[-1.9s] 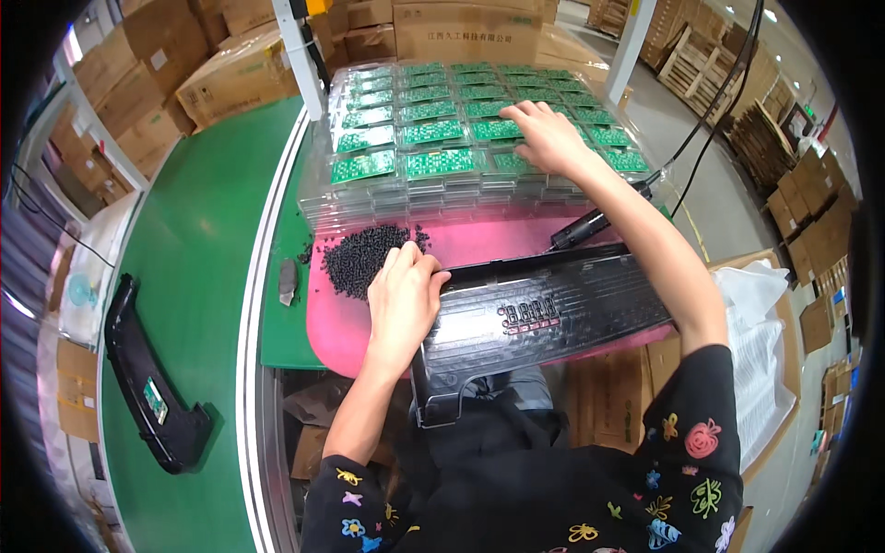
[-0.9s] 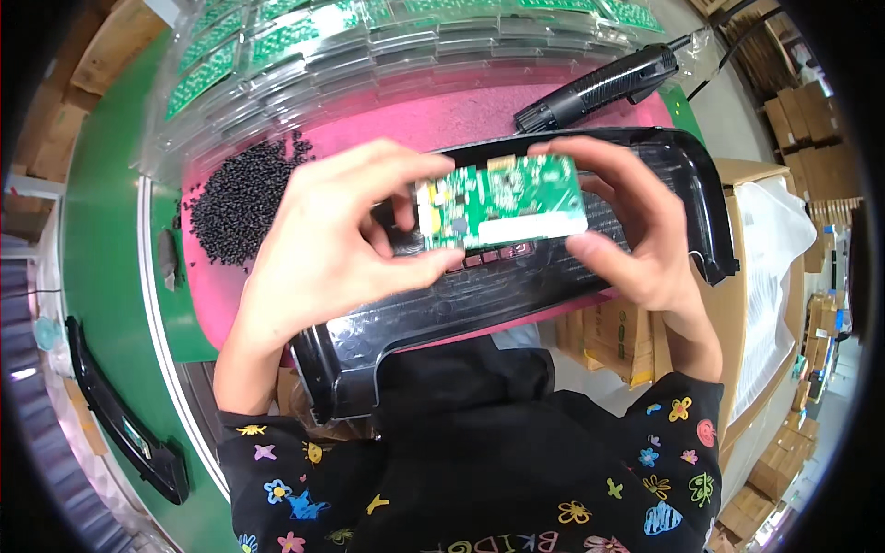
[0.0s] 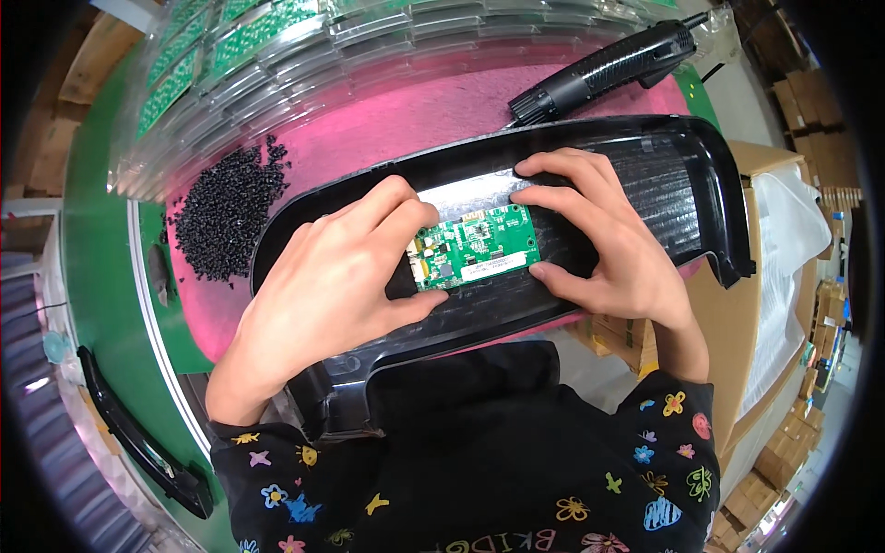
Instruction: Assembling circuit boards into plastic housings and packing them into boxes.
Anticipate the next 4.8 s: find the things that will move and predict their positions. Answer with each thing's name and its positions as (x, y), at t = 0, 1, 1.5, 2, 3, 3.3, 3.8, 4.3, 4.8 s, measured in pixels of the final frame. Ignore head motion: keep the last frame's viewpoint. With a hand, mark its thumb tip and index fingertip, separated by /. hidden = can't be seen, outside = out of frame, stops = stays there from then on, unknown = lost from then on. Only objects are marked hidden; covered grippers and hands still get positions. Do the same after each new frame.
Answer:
black electric screwdriver: (603, 72) (603, 72) (603, 72) (603, 72) (589, 14) (792, 226) (748, 345) (742, 205) (714, 182)
right hand: (548, 264)/(527, 197) (801, 317)/(820, 316) unknown

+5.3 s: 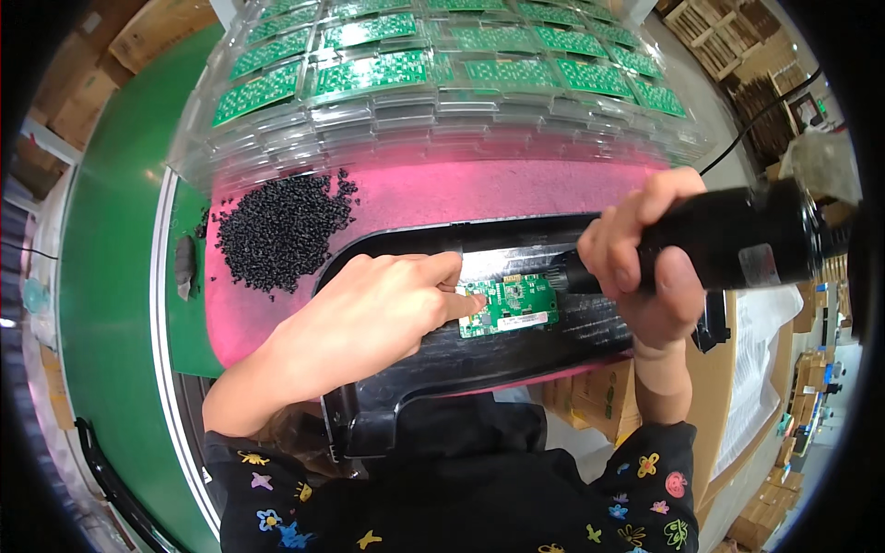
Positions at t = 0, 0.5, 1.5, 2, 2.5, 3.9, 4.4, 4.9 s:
black electric screwdriver: (687, 246) (684, 349) (617, 273) (604, 223) (667, 312) (699, 310) (684, 352) (682, 362)
left hand: (432, 313)/(475, 298) (480, 308)/(503, 274) (456, 233)/(478, 195) (457, 254)/(475, 212) (481, 301)/(506, 263) (477, 284)/(481, 272) (492, 321)/(489, 302) (490, 321)/(481, 309)
right hand: (688, 261)/(659, 204) (781, 443)/(789, 322) (592, 295)/(584, 208) (508, 271)/(517, 196) (794, 353)/(752, 254) (695, 325)/(676, 260) (771, 399)/(745, 304) (787, 430)/(787, 321)

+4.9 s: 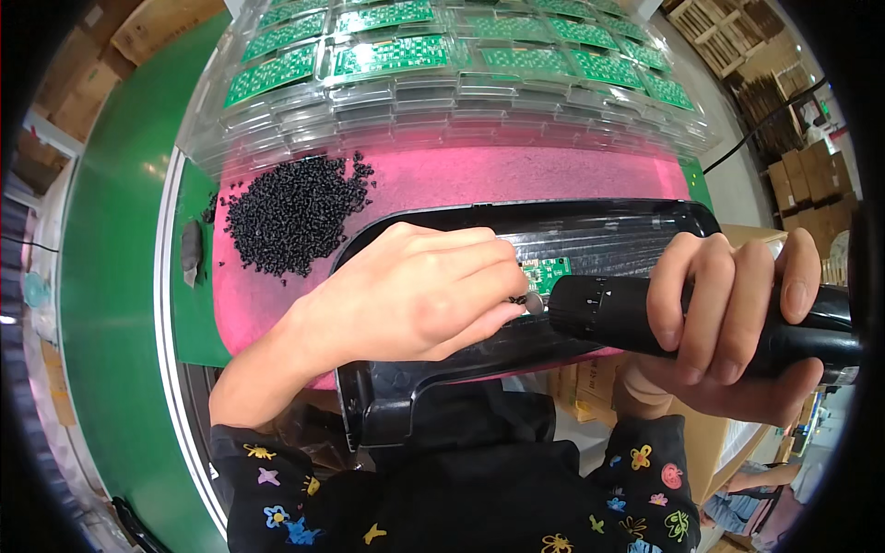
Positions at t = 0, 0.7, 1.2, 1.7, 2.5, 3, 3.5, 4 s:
black plastic housing: (532, 325) (532, 325) (532, 325) (532, 325) (532, 325) (532, 325) (510, 299) (565, 290)
black electric screwdriver: (705, 325) (714, 286) (708, 285) (712, 318) (692, 300) (655, 288) (621, 259) (595, 161)
left hand: (506, 302)/(499, 289) (495, 289)/(488, 285) (497, 288)/(490, 277) (494, 299)/(495, 280) (509, 333)/(511, 231) (418, 181)/(418, 150) (455, 214)/(457, 197) (448, 239)/(455, 196)
right hand: (803, 392)/(796, 289) (751, 295)/(719, 237) (717, 327)/(698, 254) (810, 377)/(795, 293) (757, 365)/(722, 264) (636, 378)/(608, 283) (510, 356)/(525, 294) (661, 121)/(642, 126)

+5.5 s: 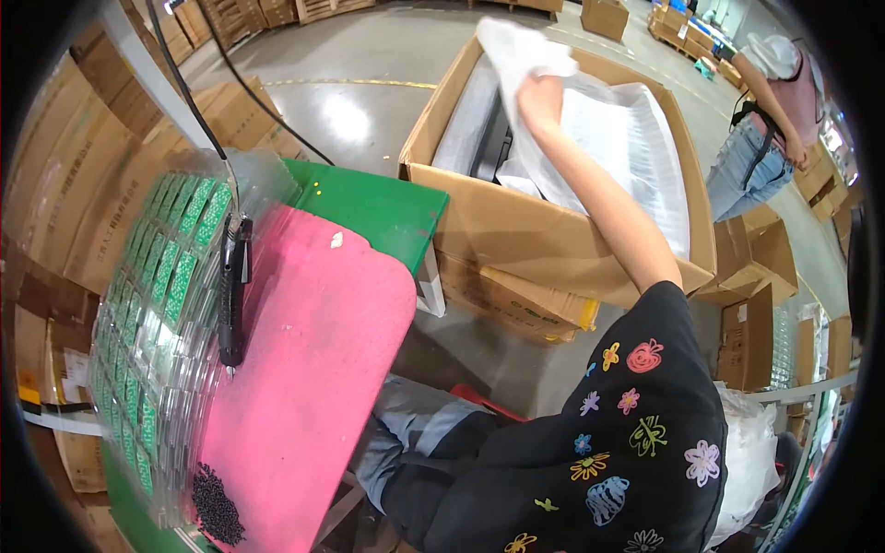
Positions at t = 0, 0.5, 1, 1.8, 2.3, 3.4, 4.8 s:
white foam sheet: (588, 131) (578, 81) (715, 149) (717, 210) (634, 238) stops
black plastic housing: hidden hidden (646, 182) (646, 182) (648, 192) (573, 145) (277, 451)
right hand: (519, 70)/(522, 78) (516, 74)/(492, 64) (697, 176)/(695, 159) (700, 216)/(709, 199) (639, 181)/(639, 171) outside (199, 261)/(153, 265)

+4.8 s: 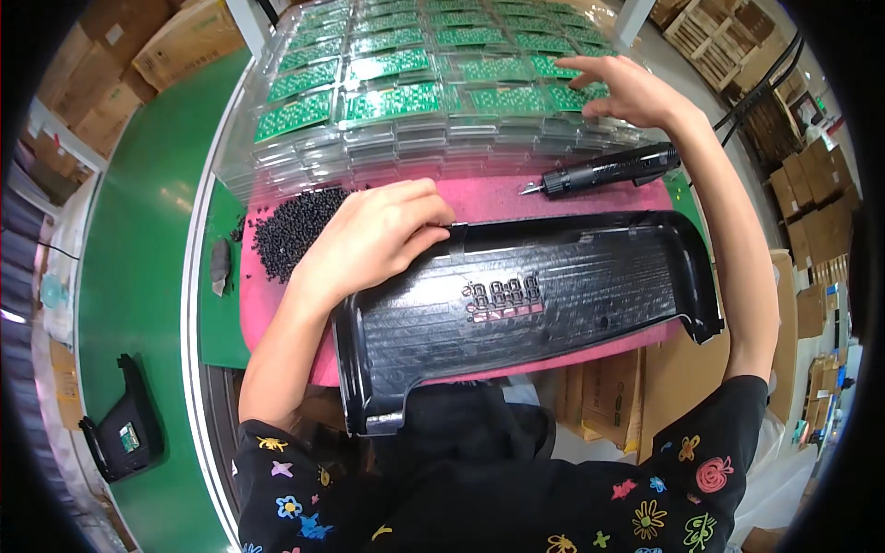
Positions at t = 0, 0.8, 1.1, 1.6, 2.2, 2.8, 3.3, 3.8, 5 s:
black electric screwdriver: (608, 170) (608, 170) (608, 170) (608, 170) (608, 170) (608, 170) (608, 170) (588, 132) (626, 238)
black plastic housing: (526, 297) (498, 307) stops
green circuit board: (575, 97) (525, 197) (514, 280) (495, 299) stops
left hand: (439, 236)/(439, 221) (457, 264)/(463, 183) (445, 317)/(466, 254) (444, 329)/(456, 273) (443, 332)/(457, 275) (442, 329)/(451, 274) (352, 224)/(358, 200) (344, 213)/(353, 200) (464, 278)/(468, 244)
right hand: (592, 110)/(558, 57) (553, 236)/(557, 117) (560, 308)/(557, 236) (543, 320)/(536, 264) unknown

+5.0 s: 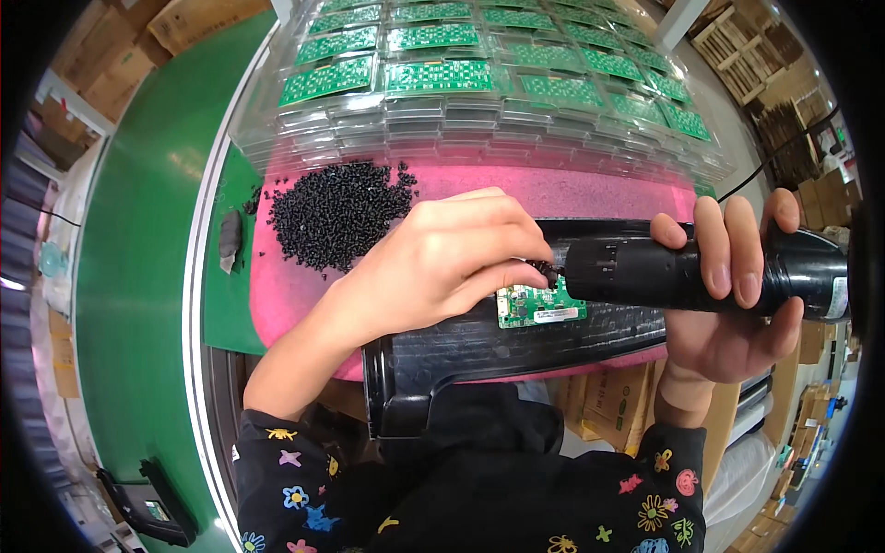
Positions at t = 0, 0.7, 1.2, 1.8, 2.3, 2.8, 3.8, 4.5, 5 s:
black electric screwdriver: (705, 274) (710, 312) (699, 321) (705, 338) (711, 265) (706, 248) (693, 312) (678, 273) (665, 248)
left hand: (528, 288)/(541, 253) (511, 239)/(525, 230) (524, 286)/(533, 271) (519, 296)/(520, 283) (517, 306)/(514, 287) (510, 308)/(508, 292) (525, 291)/(526, 273) (507, 226)/(509, 221) (513, 219)/(503, 212)
right hand: (793, 320)/(784, 212) (807, 365)/(799, 283) (789, 386)/(790, 295) (771, 405)/(779, 318) (734, 257)/(706, 216) (701, 246)/(679, 210) (774, 379)/(770, 289) (752, 286)/(701, 216) (654, 253)/(623, 207)

